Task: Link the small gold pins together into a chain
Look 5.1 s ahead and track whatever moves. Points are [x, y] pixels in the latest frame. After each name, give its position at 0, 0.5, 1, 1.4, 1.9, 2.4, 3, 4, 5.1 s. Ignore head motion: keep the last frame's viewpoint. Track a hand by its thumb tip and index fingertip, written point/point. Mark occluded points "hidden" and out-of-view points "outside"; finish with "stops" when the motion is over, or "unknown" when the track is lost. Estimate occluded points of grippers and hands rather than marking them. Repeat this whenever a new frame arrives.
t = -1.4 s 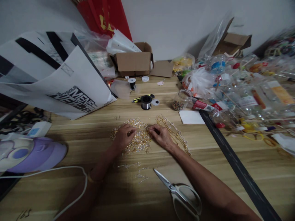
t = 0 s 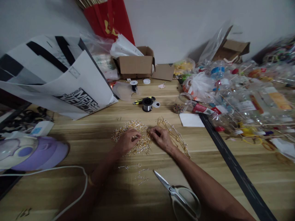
left hand: [140, 137]/[141, 139] [131, 138]/[132, 138] [133, 138]/[133, 142] [134, 136]/[135, 138] [132, 135]/[133, 137] [129, 136]/[130, 137] [127, 139]/[127, 142] [127, 135]/[126, 139] [129, 138]/[127, 141]

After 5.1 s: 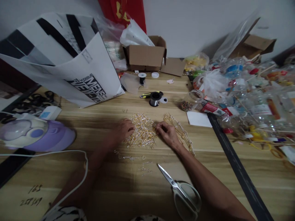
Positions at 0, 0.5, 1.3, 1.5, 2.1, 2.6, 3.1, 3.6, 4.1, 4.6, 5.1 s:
left hand: [135, 130]/[133, 134] [135, 126]/[133, 130] [138, 131]/[139, 131] [139, 131]/[139, 131] [141, 128]/[141, 130] [143, 127]/[141, 130] [143, 132]/[142, 130] [140, 128]/[138, 127] [137, 124]/[135, 124] [135, 125]/[137, 124] [136, 126]/[138, 124]

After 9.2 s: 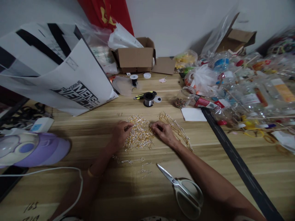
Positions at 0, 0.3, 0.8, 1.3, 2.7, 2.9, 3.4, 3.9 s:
left hand: [132, 127]/[134, 126] [132, 127]/[133, 127] [135, 128]/[136, 128] [146, 141]/[145, 143] [141, 135]/[143, 135] [141, 134]/[143, 135] [142, 133]/[143, 132] [143, 133]/[144, 130]

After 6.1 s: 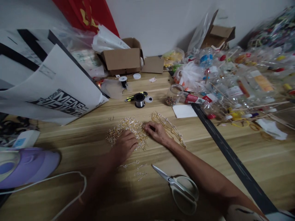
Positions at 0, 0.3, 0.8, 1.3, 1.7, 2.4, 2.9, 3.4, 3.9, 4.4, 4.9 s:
left hand: [139, 143]/[138, 146] [142, 143]/[141, 147] [142, 142]/[142, 144] [140, 143]/[139, 145] [138, 145]/[135, 149] [137, 139]/[137, 141] [137, 140]/[136, 141] [139, 139]/[141, 141] [135, 137]/[136, 138] [138, 138]/[138, 141] [132, 136]/[132, 137]

